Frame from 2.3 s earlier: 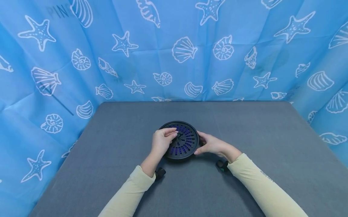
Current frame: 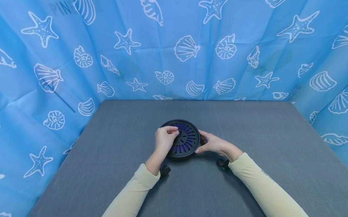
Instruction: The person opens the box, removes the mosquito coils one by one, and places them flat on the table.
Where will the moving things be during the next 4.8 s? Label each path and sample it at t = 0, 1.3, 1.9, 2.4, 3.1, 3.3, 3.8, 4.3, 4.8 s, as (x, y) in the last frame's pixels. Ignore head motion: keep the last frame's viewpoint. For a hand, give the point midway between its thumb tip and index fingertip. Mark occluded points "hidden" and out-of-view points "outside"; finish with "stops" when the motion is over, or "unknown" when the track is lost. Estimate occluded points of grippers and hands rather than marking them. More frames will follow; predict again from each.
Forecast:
black slotted round lid: (180, 138) (163, 131) (153, 130) (144, 131) (139, 135) (139, 137) (140, 139) (138, 139) (134, 139)
left hand: (182, 130) (163, 122) (152, 122) (143, 123) (138, 127) (138, 129) (140, 132) (138, 132) (134, 131)

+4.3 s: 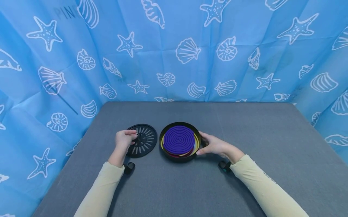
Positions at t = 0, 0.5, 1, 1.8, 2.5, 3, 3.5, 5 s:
purple mosquito coil: (179, 140) (179, 140) (179, 140) (179, 140) (177, 140) (176, 140) (176, 139) (189, 129)
left hand: (139, 133) (135, 133) (133, 124) (164, 132) stops
right hand: (199, 141) (198, 142) (202, 140) (204, 125) (202, 124) (201, 126) (193, 129) (202, 125)

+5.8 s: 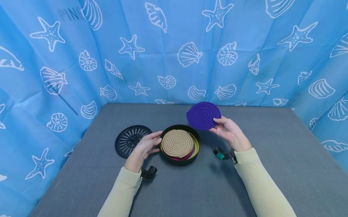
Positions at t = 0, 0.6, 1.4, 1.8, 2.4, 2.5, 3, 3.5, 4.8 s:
purple mosquito coil: (204, 116) (207, 115) (208, 118) (208, 119) stops
right hand: (216, 115) (219, 117) (220, 120) (225, 121) (231, 124) (232, 124) (233, 126) (226, 126) (201, 135)

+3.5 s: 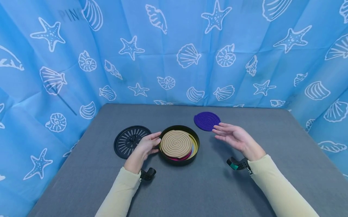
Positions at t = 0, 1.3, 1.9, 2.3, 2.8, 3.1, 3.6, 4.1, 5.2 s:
beige mosquito coil: (176, 144) (176, 144) (176, 143) (176, 144) (174, 144) (174, 144) (173, 144) (175, 143) (190, 130)
right hand: (224, 126) (201, 134) (199, 134) (199, 134) (198, 134) (193, 134) (186, 139) (187, 139) (205, 129)

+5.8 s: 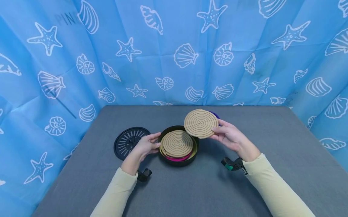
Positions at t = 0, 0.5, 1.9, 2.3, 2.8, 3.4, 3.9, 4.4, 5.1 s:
beige mosquito coil: (201, 124) (213, 119) (236, 115) (240, 114) (242, 117) (240, 118) (239, 120) stops
right hand: (216, 123) (227, 119) (250, 117) (253, 116) (254, 118) (252, 120) (258, 123) (263, 125) (266, 130)

